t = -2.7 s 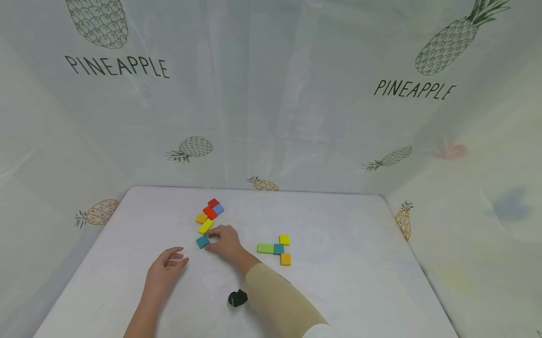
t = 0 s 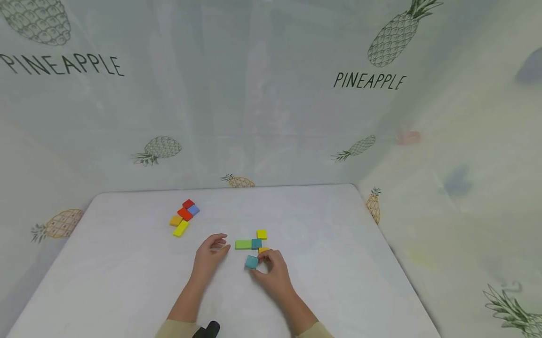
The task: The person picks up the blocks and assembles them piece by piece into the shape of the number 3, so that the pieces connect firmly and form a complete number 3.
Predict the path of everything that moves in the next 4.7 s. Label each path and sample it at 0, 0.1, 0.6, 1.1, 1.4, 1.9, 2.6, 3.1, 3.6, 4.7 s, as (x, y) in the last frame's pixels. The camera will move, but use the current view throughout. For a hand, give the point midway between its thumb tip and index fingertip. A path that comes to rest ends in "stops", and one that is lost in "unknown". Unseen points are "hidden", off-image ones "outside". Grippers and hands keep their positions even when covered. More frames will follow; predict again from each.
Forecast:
teal square block: (252, 262) (254, 263) (263, 269) (262, 267) stops
left hand: (227, 244) (229, 243) (233, 247) (236, 248) (236, 247) (236, 247) (236, 247) (236, 247) (222, 246) (178, 239)
right hand: (254, 269) (256, 269) (265, 275) stops

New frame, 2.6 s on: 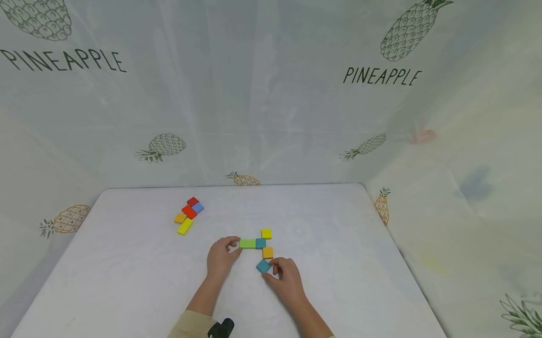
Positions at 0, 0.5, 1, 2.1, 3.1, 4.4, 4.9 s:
yellow rectangular block: (185, 226) (185, 226) (185, 226) (185, 226) (190, 228) (234, 254) (243, 263)
left hand: (240, 247) (240, 247) (226, 246) (181, 238) (185, 236) (231, 262) (240, 272)

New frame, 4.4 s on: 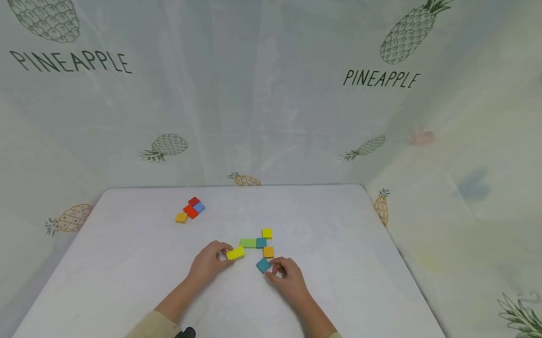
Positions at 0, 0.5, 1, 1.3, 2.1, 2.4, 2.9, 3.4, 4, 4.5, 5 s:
yellow rectangular block: (235, 253) (244, 262) (246, 268) stops
left hand: (232, 261) (241, 271) (243, 275) (244, 276) (244, 276) (244, 276) (233, 255) (209, 228) (198, 212) stops

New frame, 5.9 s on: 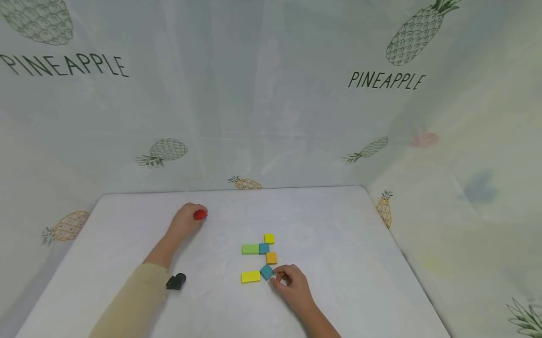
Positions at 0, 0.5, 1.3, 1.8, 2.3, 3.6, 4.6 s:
red square block: (200, 215) (208, 234) (223, 259) (228, 272) (232, 280) stops
left hand: (202, 218) (210, 240) (226, 266) (233, 278) (239, 289) (238, 285) (230, 285)

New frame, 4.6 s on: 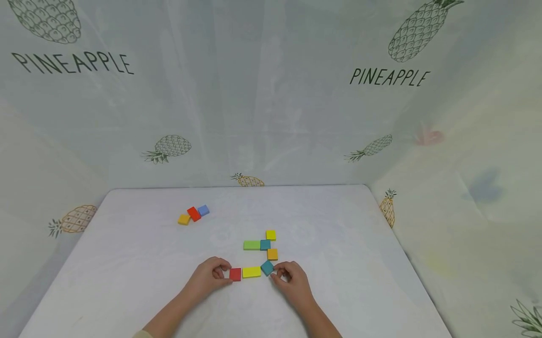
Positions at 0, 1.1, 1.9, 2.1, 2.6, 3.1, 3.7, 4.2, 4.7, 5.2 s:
orange square block: (184, 220) (184, 220) (184, 220) (184, 220) (184, 220) (184, 220) (182, 219) (182, 219) (184, 215) (204, 213)
left hand: (232, 280) (234, 279) (234, 279) (232, 273) (209, 240) (189, 225) (182, 223) (181, 222) (183, 218) (203, 216)
right hand: (273, 276) (273, 276) (272, 276) (272, 277) (273, 275) (251, 248) (229, 245) (232, 250) (241, 249) (259, 246)

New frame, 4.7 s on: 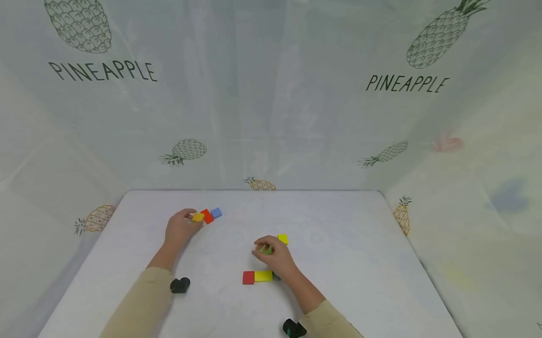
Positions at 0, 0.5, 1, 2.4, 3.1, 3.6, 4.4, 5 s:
orange square block: (198, 217) (218, 216) (239, 219) (277, 227) (276, 227) (277, 227) (278, 226) (281, 227)
left hand: (196, 220) (217, 218) (239, 222) (278, 231) (275, 230) (273, 228) (275, 228) (279, 227)
right hand: (254, 252) (272, 250) (285, 251) (288, 254) (288, 253) stops

